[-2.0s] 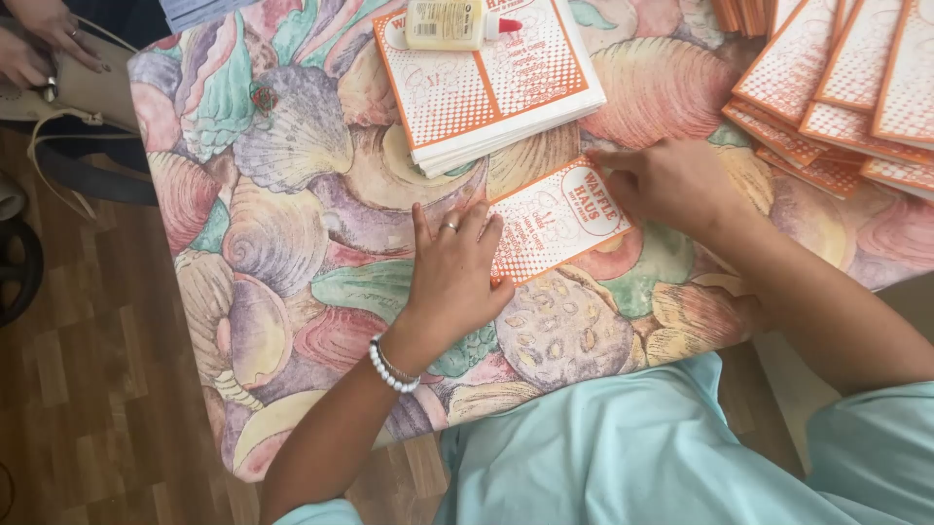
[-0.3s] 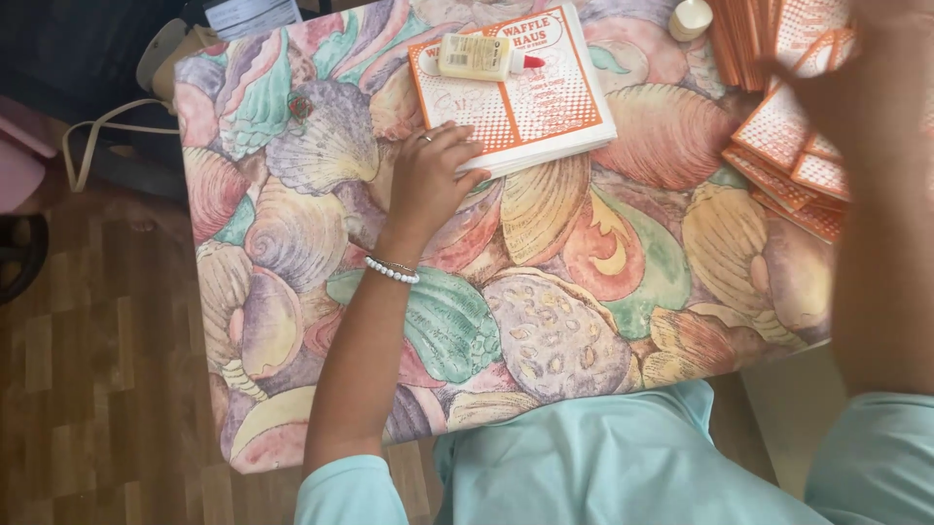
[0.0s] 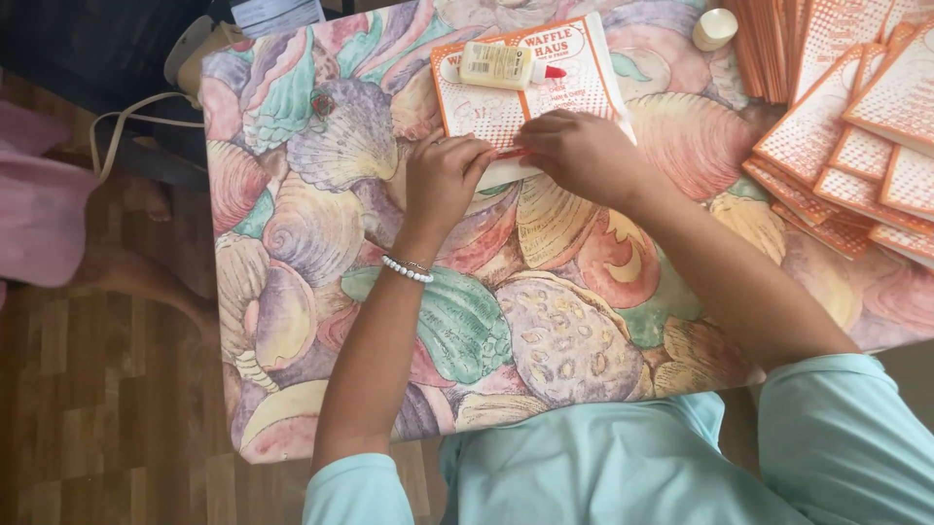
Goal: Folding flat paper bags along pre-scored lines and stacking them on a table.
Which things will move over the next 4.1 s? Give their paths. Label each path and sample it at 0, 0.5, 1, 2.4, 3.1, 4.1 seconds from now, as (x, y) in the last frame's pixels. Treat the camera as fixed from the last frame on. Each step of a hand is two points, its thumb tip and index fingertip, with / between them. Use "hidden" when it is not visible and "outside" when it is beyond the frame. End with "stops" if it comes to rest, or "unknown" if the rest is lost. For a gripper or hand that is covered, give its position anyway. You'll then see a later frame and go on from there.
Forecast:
glue bottle with red tip: (504, 67) (504, 67) (504, 67) (504, 67) (529, 21) hidden
unfolded Waffle Haus paper bag sheet: (528, 93) (524, 91) (520, 95) (525, 94) (520, 84) (529, 61)
left hand: (495, 155)/(493, 153) (491, 145)/(455, 105) (486, 139)/(474, 146) (470, 113)/(460, 99) (477, 107)/(461, 118) (446, 53)/(442, 57)
right hand: (523, 160)/(519, 142) (520, 143)/(531, 136) (546, 131)/(531, 131) (512, 146)/(516, 119) (538, 44)/(535, 20) (583, 85)/(596, 29)

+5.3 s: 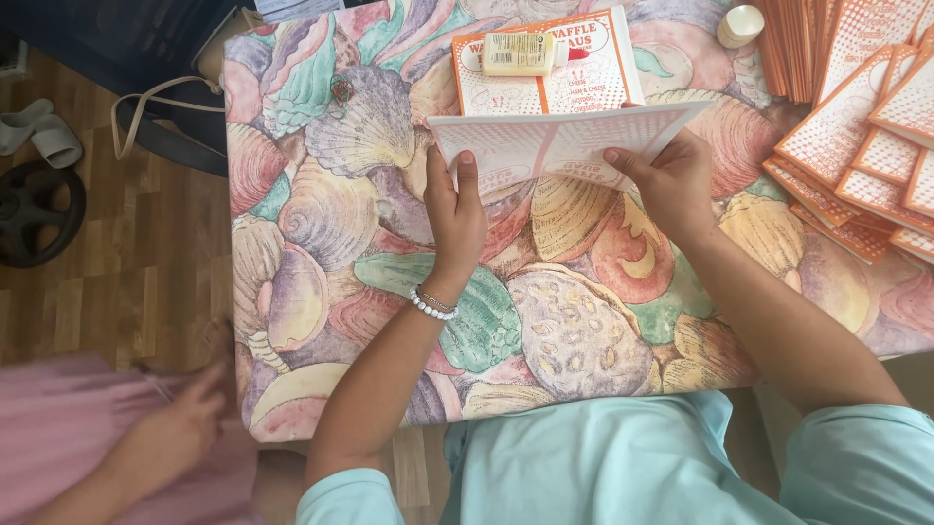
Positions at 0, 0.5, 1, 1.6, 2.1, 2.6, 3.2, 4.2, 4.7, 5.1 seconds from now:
left hand: (462, 159)/(469, 148) (466, 158)/(472, 149) (462, 153)/(471, 145) (474, 151)/(473, 138) (285, 209)/(304, 164) (234, 175)/(221, 130) (306, 170)/(258, 118) (490, 150)/(485, 136) (470, 153)/(472, 151) (465, 159)/(472, 150)
right hand: (605, 153)/(624, 125) (602, 157)/(622, 139) (606, 156)/(625, 133) (595, 160)/(616, 140) (603, 162)/(616, 160) (607, 157)/(618, 145) (610, 159)/(621, 146) (617, 157)/(626, 146) (608, 164)/(617, 160) (611, 160)/(620, 147)

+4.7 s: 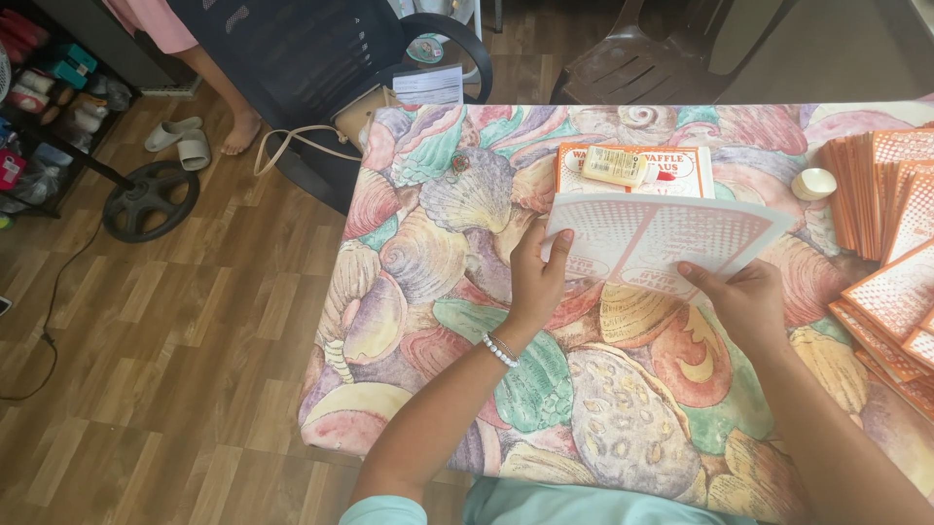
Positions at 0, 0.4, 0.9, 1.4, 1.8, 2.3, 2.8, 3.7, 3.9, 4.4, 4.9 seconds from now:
unfolded Waffle Haus paper bag sheet: (645, 241) (642, 240) (641, 239) (644, 240) (647, 244) (645, 242) (660, 361) (637, 353) stops
left hand: (567, 231)/(567, 231) (561, 235)/(566, 230) (564, 233)/(573, 241) (568, 233)/(575, 243) (566, 235)/(573, 238) (566, 241)/(572, 251) (567, 301)/(564, 292) (571, 288)/(576, 288) (566, 286)/(574, 288) (561, 286)/(568, 288) (567, 290)/(583, 290)
right hand: (681, 269)/(690, 268) (685, 266)/(694, 258) (683, 268)/(702, 251) (679, 271)/(698, 255) (696, 251)/(748, 210) (637, 203)/(648, 185) (643, 264)/(639, 268) (617, 290)/(615, 281) (625, 291)/(623, 283) (639, 289)/(632, 288) (648, 304)/(635, 298)

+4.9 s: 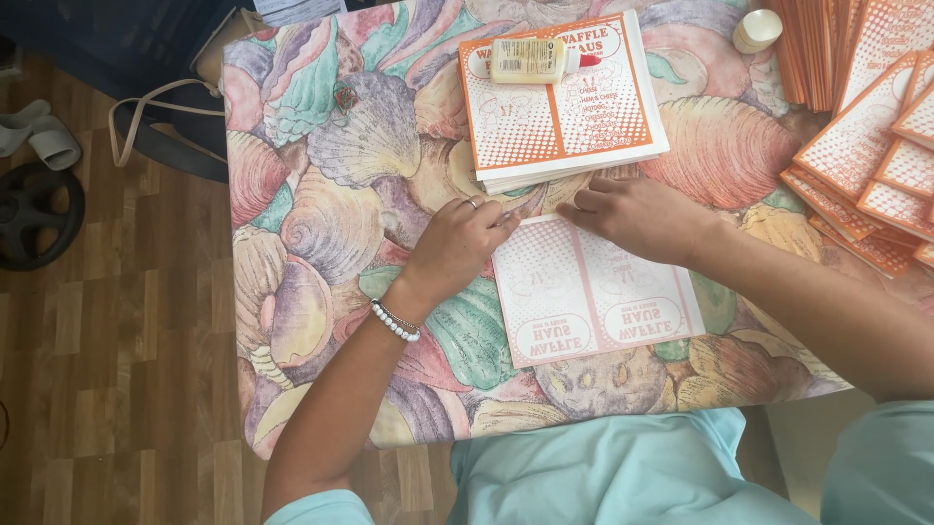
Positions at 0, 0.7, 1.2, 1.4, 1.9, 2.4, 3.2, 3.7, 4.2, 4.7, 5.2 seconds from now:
left hand: (499, 225)/(518, 220) (500, 230)/(522, 224) (500, 234)/(519, 227) (503, 234)/(518, 226) (500, 233)/(513, 228) (379, 338)/(409, 289) (527, 335)/(547, 283) (539, 247)/(542, 203) (536, 260)/(534, 220) (537, 258)/(544, 219) (539, 251)/(560, 214)
right hand: (592, 218)/(577, 214) (597, 224)/(560, 215) (596, 225)/(555, 217) (597, 227)/(551, 218) (595, 224)/(545, 219) (597, 219)/(535, 214) (599, 223)/(543, 214) (594, 229)/(555, 222) (599, 223)/(584, 217) (604, 221)/(593, 215) (628, 218)/(611, 212)

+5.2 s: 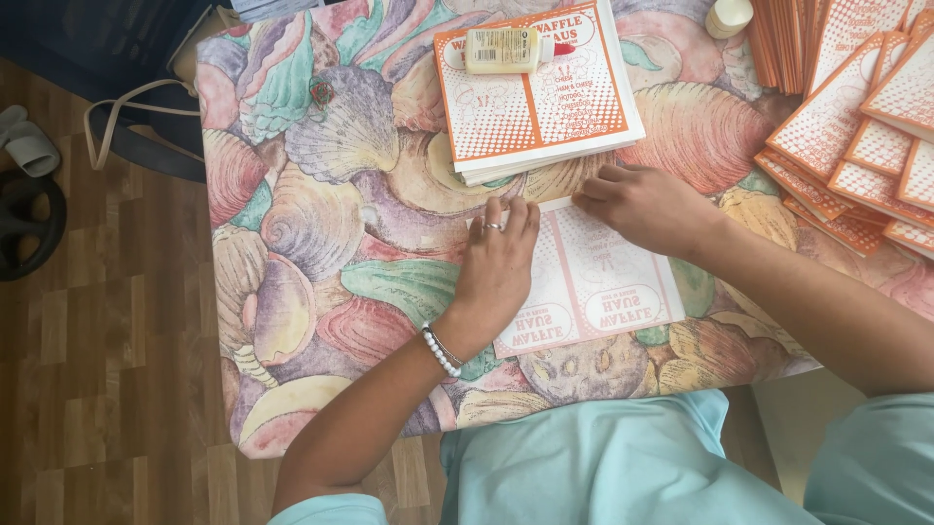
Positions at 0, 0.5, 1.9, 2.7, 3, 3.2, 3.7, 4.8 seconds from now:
unfolded Waffle Haus paper bag sheet: (569, 271) (570, 269) (569, 269) (567, 270) (568, 267) (570, 270) (575, 273) (582, 175)
left hand: (513, 242)/(533, 205) (519, 241)/(546, 204) (528, 239)/(554, 200) (493, 238)/(508, 211) (492, 240)/(507, 213) (500, 238)/(507, 217) (573, 231)/(566, 194) (519, 205)/(515, 220)
right hand: (600, 206)/(584, 201) (605, 205)/(586, 201) (646, 197)/(647, 196) (612, 208)/(611, 211) (562, 215)/(559, 218) (642, 200)/(640, 202) (679, 163)/(657, 157) (488, 156)/(493, 130)

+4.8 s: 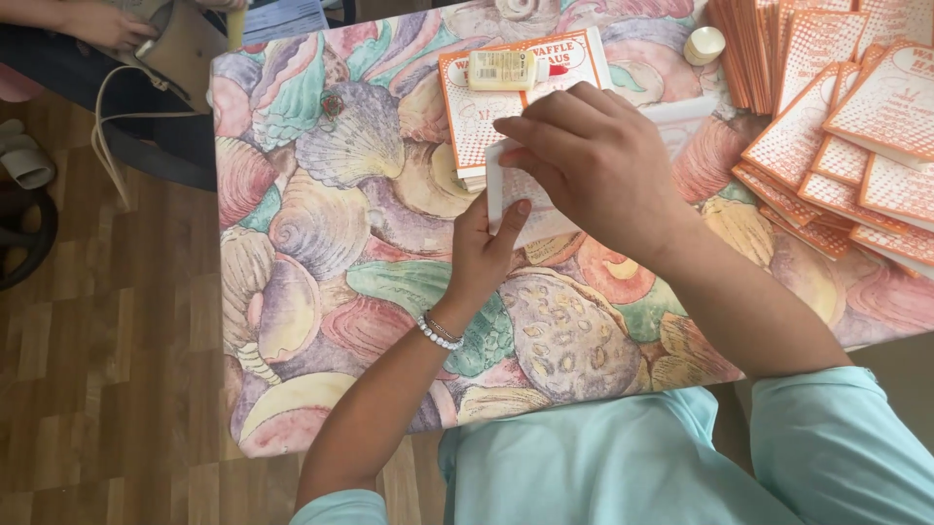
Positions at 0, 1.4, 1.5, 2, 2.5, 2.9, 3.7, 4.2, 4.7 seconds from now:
unfolded Waffle Haus paper bag sheet: (584, 172) (591, 285) (591, 285) stops
left hand: (525, 203)/(520, 218) (519, 248)/(516, 221) (518, 248)/(514, 220) (523, 245)/(519, 205) (520, 249)/(515, 218) (523, 250)/(515, 218) (526, 245)/(545, 210) (528, 247)/(554, 212) (536, 246)/(565, 213)
right hand: (503, 150)/(507, 128) (526, 213)/(520, 203) (527, 212)/(521, 202) (536, 221)/(530, 221) (556, 224)/(559, 227) (556, 221)/(545, 221) (640, 204)/(625, 209) (630, 219)/(611, 214) (634, 220)/(598, 212)

